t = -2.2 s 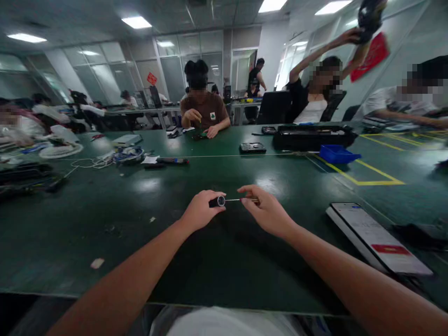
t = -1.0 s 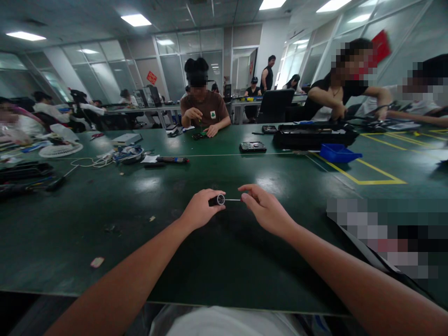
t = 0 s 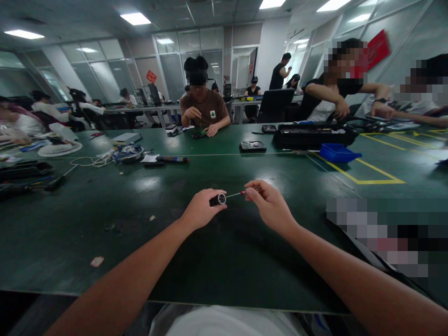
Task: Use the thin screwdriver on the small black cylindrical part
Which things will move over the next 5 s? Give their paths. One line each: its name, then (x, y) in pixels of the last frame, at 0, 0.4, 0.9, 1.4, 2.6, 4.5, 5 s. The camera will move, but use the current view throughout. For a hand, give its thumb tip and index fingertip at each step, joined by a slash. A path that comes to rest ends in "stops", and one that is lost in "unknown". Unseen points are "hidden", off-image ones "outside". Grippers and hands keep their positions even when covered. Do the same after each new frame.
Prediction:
thin screwdriver with red handle: (242, 193) (245, 192) (252, 183) (251, 184) (249, 186) (245, 191) (243, 192)
small black cylindrical part: (218, 200) (215, 198) (222, 198) hidden hidden hidden (21, 213)
small round end insert: (222, 198) (241, 213) (241, 213) (251, 213) hidden hidden hidden
left hand: (225, 206)/(227, 194) (222, 204)/(224, 192) (227, 205)/(229, 193) (249, 219)/(247, 214) unknown
right hand: (248, 189)/(245, 188) (255, 181)/(250, 186) (258, 180)/(256, 178) (258, 182)/(255, 180) (255, 184)/(251, 183) (250, 186)/(246, 188) (248, 186)/(245, 188)

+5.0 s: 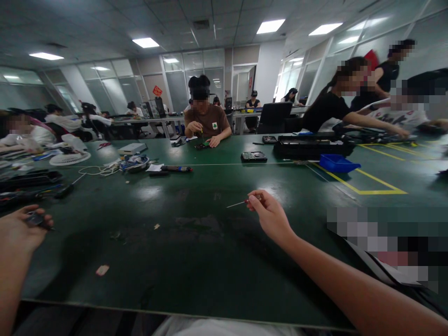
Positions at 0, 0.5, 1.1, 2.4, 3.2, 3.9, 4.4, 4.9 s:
small black cylindrical part: (35, 219) (69, 208) (184, 197) (221, 208) stops
left hand: (35, 218)/(34, 212) (69, 206)/(65, 199) (185, 194)/(188, 186) (228, 213)/(232, 202) stops
right hand: (250, 196)/(247, 198) (249, 196)/(247, 198) (247, 198)/(245, 199) (250, 201)/(247, 198) (246, 201)/(259, 214) (251, 197)/(243, 203) (250, 201)/(241, 206) (248, 201)/(242, 200)

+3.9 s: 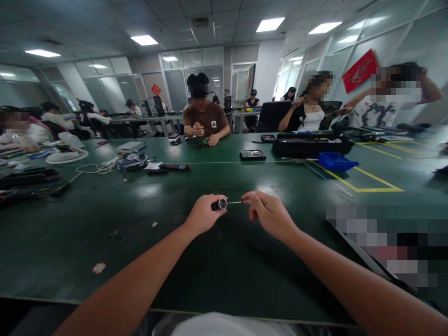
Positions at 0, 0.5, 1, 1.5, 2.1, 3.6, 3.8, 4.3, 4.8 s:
right hand: (249, 194)/(241, 200) (248, 198)/(239, 204) (246, 198)/(240, 197) (245, 199)/(241, 193) (247, 196)/(242, 195) (255, 185)/(252, 193) (253, 188)/(251, 194) (249, 192)/(247, 196) (248, 195)/(247, 198)

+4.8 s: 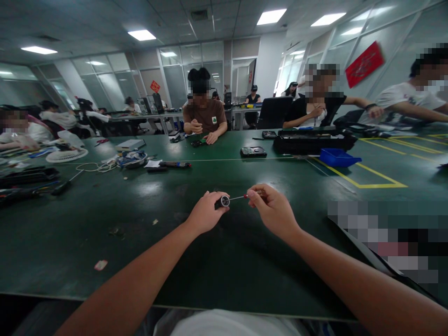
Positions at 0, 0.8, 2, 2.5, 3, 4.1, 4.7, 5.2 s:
right hand: (248, 192)/(247, 195) (250, 190)/(249, 195) (251, 196)/(246, 193) (251, 195)/(250, 192) (249, 193)/(245, 192) (247, 196)/(245, 196) (249, 193)/(243, 194) (255, 185)/(250, 191)

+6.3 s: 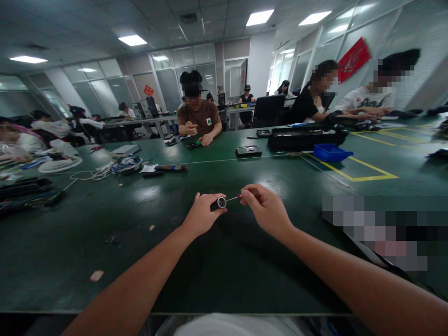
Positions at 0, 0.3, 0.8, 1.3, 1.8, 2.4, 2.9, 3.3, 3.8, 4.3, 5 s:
small round end insert: (222, 203) (220, 202) (220, 202) (222, 204) (224, 203) (222, 203) (221, 203) (222, 203) (221, 204) (222, 204) (229, 209)
right hand: (243, 192)/(241, 194) (243, 197)/(238, 196) (242, 197)/(236, 190) (244, 195)/(240, 189) (252, 182)/(249, 188) (246, 187)/(244, 190) (243, 196)/(240, 193) (247, 194)/(241, 190) (245, 192)/(241, 198) (246, 192)/(241, 192) (251, 184)/(247, 189)

